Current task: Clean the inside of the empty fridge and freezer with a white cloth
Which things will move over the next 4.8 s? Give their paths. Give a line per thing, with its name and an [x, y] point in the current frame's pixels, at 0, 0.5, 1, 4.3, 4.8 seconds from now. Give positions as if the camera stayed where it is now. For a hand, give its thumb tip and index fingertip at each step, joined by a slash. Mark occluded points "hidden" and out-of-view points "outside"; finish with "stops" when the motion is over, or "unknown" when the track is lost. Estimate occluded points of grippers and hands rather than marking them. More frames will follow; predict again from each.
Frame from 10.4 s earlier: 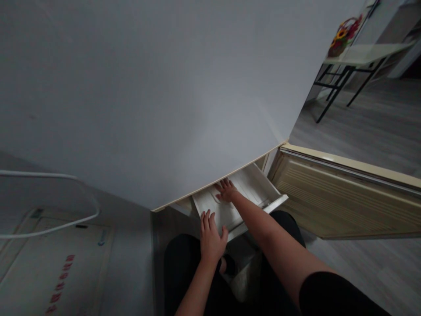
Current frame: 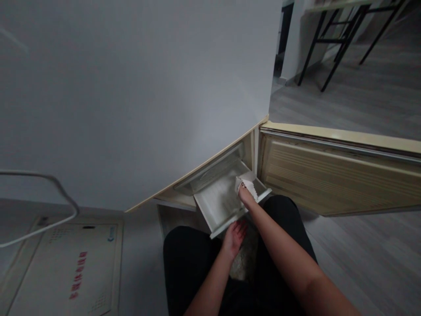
white cloth: [246, 187] [231, 188] [212, 193] [211, 211] [239, 206]
left hand: [237, 222]/[241, 222] [218, 219]/[214, 211] [218, 219]/[216, 214] [216, 219]/[207, 207] [216, 218]/[211, 211]
right hand: [236, 186]/[236, 183] [222, 195]/[222, 194] [211, 200]/[210, 194] [205, 207]/[204, 212] [239, 210]/[240, 209]

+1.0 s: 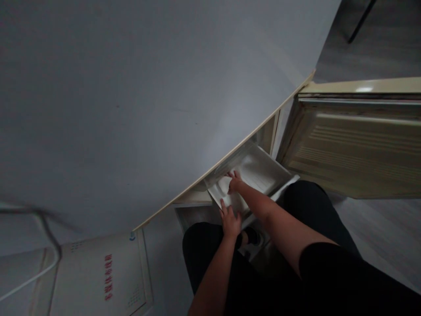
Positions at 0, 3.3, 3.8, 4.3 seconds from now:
white cloth: [226, 183] [228, 203] [259, 197] hidden
left hand: [237, 211]/[235, 207] [235, 212]/[224, 200] [235, 211]/[229, 203] [235, 211]/[230, 204]
right hand: [226, 192]/[224, 184] [221, 200]/[221, 204] [261, 201]/[262, 200] unknown

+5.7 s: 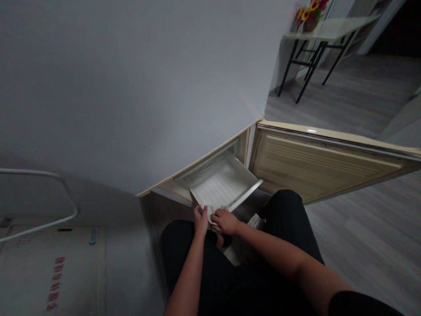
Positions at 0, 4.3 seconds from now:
white cloth: [213, 215] [225, 193]
large white freezer drawer: [224, 187] [216, 172]
left hand: [204, 208]/[200, 206] [229, 193]/[221, 182]
right hand: [212, 230]/[212, 221] [223, 185]/[221, 189]

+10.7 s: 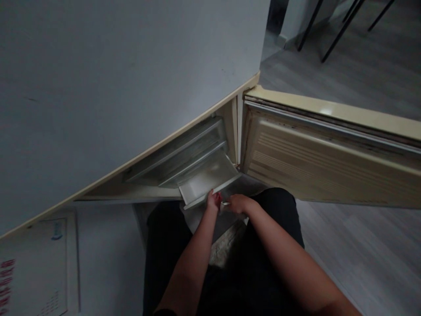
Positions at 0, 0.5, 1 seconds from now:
left hand: [213, 188]/[217, 189] [219, 188]/[223, 189] [225, 186]/[230, 190]

